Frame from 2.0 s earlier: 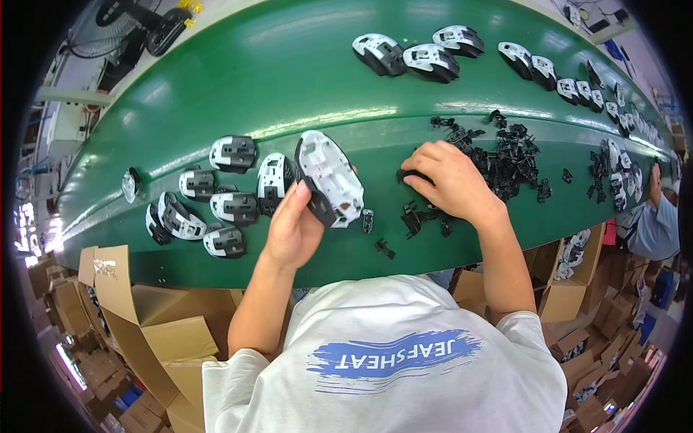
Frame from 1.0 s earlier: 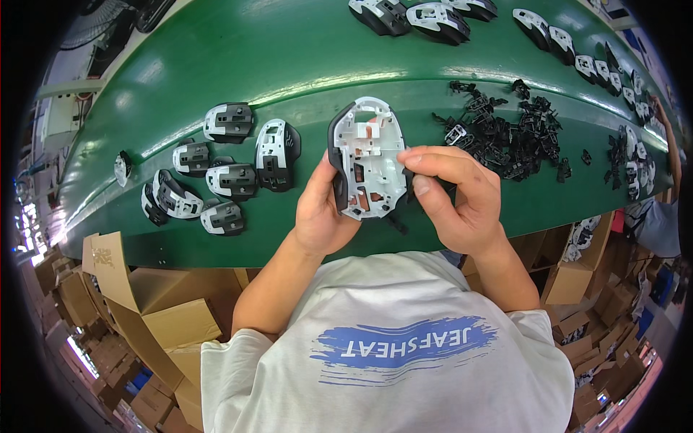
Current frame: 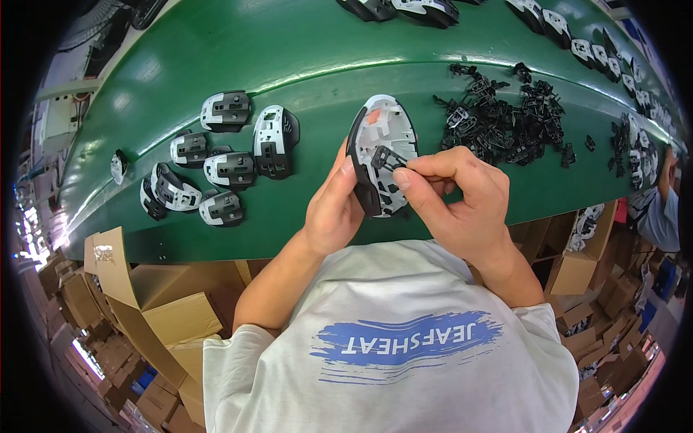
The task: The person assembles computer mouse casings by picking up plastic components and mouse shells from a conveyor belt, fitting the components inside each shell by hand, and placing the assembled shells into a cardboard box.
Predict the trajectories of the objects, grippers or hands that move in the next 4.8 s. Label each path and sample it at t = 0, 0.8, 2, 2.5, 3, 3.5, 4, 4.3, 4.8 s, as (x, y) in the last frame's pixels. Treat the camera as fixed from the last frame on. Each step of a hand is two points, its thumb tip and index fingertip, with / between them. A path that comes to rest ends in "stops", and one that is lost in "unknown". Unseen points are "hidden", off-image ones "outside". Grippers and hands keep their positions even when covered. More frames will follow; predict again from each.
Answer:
white and black mouse shell: (382, 156) (363, 185) (408, 188) (377, 183) (366, 185) (378, 232) (349, 207) (116, 309) (154, 326)
small black plastic clip: (388, 161) (368, 186) (401, 188) (376, 180) (367, 180) (378, 230) (348, 202) hidden hidden
left hand: (341, 153)/(375, 117) (377, 229)/(353, 130) (386, 206)/(389, 175) (365, 196)/(362, 161) (358, 195)/(350, 167) (355, 246)/(354, 186) (329, 227)/(323, 179) (119, 318)/(116, 310) (152, 332)/(152, 327)
right hand: (397, 180)/(413, 173) (390, 205)/(397, 187) (416, 182)/(419, 119) (391, 197)/(394, 122) (383, 197)/(377, 130) (410, 264)/(389, 146) (415, 213)/(417, 100) (437, 187)/(429, 148) (403, 195)/(394, 182)

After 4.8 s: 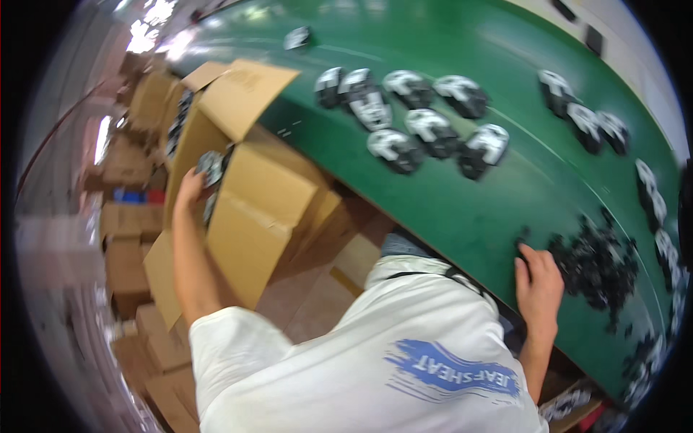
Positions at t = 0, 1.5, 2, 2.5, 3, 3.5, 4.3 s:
white and black mouse shell: (557, 92) (503, 212) (512, 236) (505, 233) (507, 250) (507, 253) (507, 272)
small black plastic clip: hidden (556, 257) (555, 248) (543, 243) (543, 251) (533, 251) hidden
left hand: (205, 170)/(208, 166) (519, 167)/(549, 187) (535, 200)/(558, 218) (517, 197)/(551, 211) (527, 207)/(550, 237) (525, 213)/(551, 237) (505, 269)/(545, 248)
right hand: (522, 262)/(525, 248) (556, 269)/(571, 259) (557, 261)/(567, 262) (546, 260)/(553, 265) (555, 263)/(560, 258) (549, 269)/(567, 253) (534, 280)/(558, 258)

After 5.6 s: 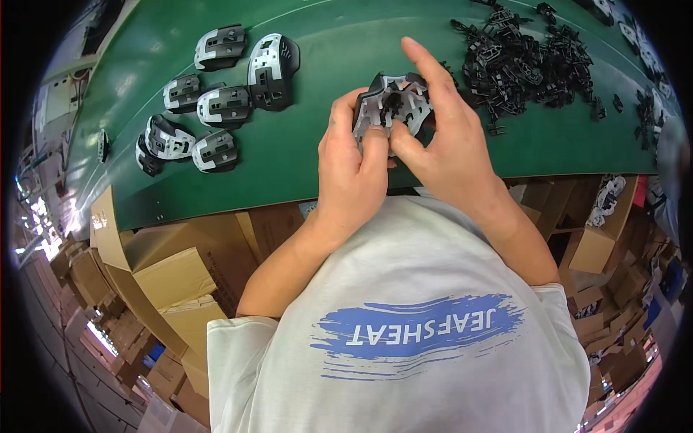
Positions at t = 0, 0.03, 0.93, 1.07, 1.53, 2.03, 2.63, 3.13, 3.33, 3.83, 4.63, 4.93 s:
white and black mouse shell: (392, 111) (391, 113) (111, 300) (141, 325) hidden hidden hidden hidden hidden hidden hidden hidden
white and black mouse shell: outside outside outside outside outside outside (380, 70) (404, 88) (412, 105) (431, 120) (437, 129) (411, 125)
small black plastic clip: hidden hidden hidden hidden (446, 62) (463, 90) (387, 77) (402, 90) (408, 100) (423, 112) (428, 124) (410, 118)
left hand: (377, 124)/(377, 98) (376, 125)/(376, 99) (122, 302)/(108, 300) (142, 329)/(136, 327) (97, 225)/(86, 216) outside (321, 65)/(386, 48) (350, 75)/(412, 70) (353, 85)/(412, 77) (379, 100)/(420, 85) (385, 118)/(415, 88) (399, 137)/(400, 92)
right hand: (404, 122)/(411, 45) (403, 122)/(411, 46) (452, 71)/(456, 56) (441, 68)/(445, 55) (457, 66)/(453, 52) (472, 103)/(475, 79) (409, 78)/(418, 70) (422, 96)/(433, 90) (420, 105)/(427, 90) (445, 123)/(452, 122) (441, 118)/(454, 76) (427, 123)/(437, 75)

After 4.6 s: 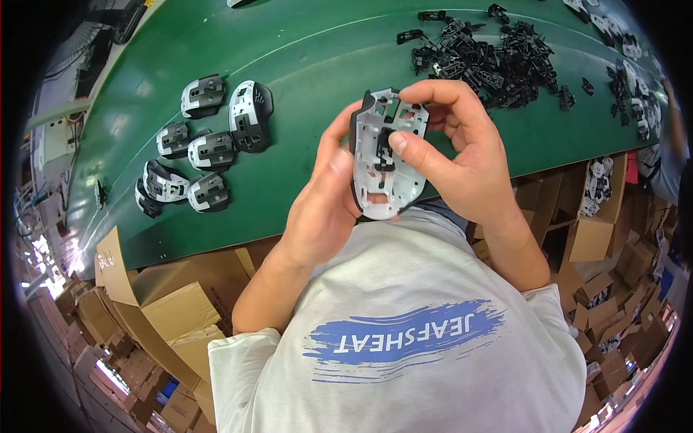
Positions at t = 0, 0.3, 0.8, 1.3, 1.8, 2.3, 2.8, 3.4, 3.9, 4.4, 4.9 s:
white and black mouse shell: (388, 154) (368, 152) (368, 140) (348, 145) (139, 351) hidden hidden hidden hidden hidden hidden
white and black mouse shell: outside outside outside outside outside outside outside (310, 126) (359, 135) (363, 151) (375, 165)
small black plastic clip: (384, 149) (370, 146) (361, 141) (349, 143) hidden hidden hidden hidden hidden hidden hidden
small black plastic clip: hidden hidden hidden hidden hidden (429, 98) (438, 123) (313, 126) (363, 127) (366, 145) (370, 164)
left hand: (343, 151)/(372, 118) (364, 165)/(362, 123) (352, 160)/(348, 124) (339, 160)/(333, 128) (144, 348)/(136, 348) (104, 239)/(94, 231) outside (264, 129)/(305, 84) (314, 131)/(350, 96) (322, 145)/(356, 115) (333, 148)/(372, 128)
right hand: (396, 142)/(402, 100) (385, 148)/(385, 103) (377, 154)/(399, 88) (364, 160)/(368, 83) (421, 107)/(416, 89) (440, 103)/(438, 94) (446, 128)/(449, 117) (324, 120)/(333, 104) (379, 126)/(385, 125) (386, 147)/(393, 146) (390, 160)/(389, 156)

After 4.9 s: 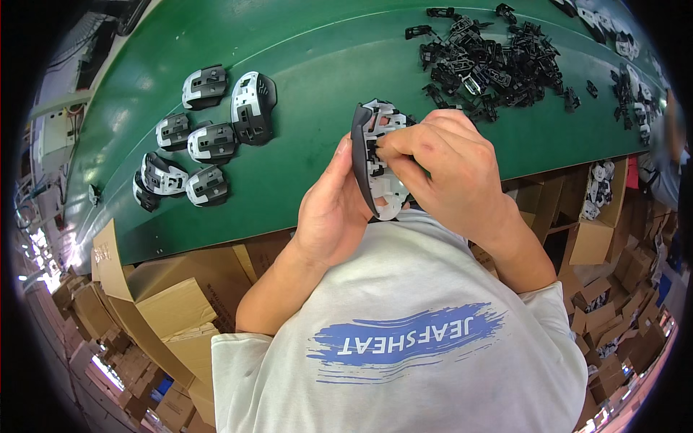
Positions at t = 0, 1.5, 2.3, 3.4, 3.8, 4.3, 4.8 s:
white and black mouse shell: (381, 159) (373, 148) (358, 191) hidden hidden hidden hidden
white and black mouse shell: outside outside outside outside outside outside (326, 131)
small black plastic clip: hidden hidden hidden (404, 121) (408, 140) (417, 146) (371, 149)
left hand: (338, 141)/(378, 122) (359, 163)/(355, 130) (329, 197)/(320, 171) (160, 341)/(151, 340) (186, 55)/(183, 19) (193, 10)/outside (239, 107)/(304, 62)
right hand: (396, 154)/(396, 150) (386, 161)/(388, 99) (369, 185)/(364, 148) (412, 123)/(409, 106) (423, 143)/(425, 121) (434, 156)/(428, 133) (387, 163)/(386, 134)

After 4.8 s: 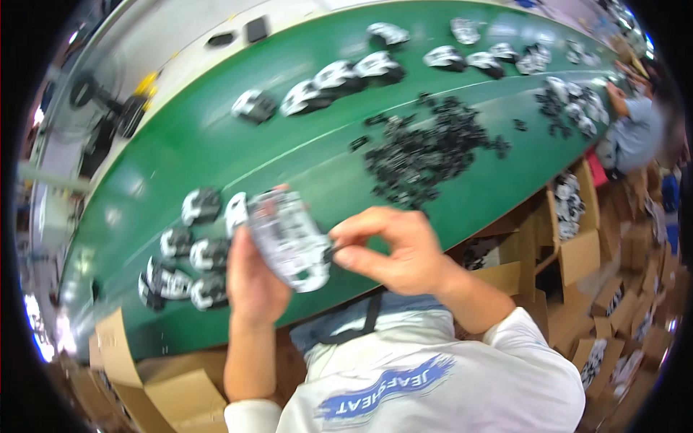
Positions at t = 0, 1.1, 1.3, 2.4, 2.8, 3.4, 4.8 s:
white and black mouse shell: (289, 240) (344, 282) (349, 283) (315, 268) (313, 253) (142, 374) hidden
white and black mouse shell: (256, 105) (256, 105) (256, 105) (256, 105) (256, 105) (256, 105) (223, 129)
small black plastic clip: (329, 249) (337, 279) (343, 280) hidden hidden hidden hidden
small black plastic clip: (336, 238) (336, 238) (336, 238) (336, 238) (336, 238) (336, 238) (351, 250)
left hand: (231, 230)/(271, 193) (295, 265)/(332, 233) (313, 268)/(339, 236) (316, 278)/(311, 254) (316, 264)/(312, 242) (152, 385)/(136, 366) (213, 124)/(196, 128)
right hand: (341, 256)/(334, 236) (353, 279)/(354, 278) (355, 274)/(353, 271) (338, 278)/(332, 226) (337, 261)/(333, 210) (368, 230)/(356, 197) (356, 262)/(358, 254)

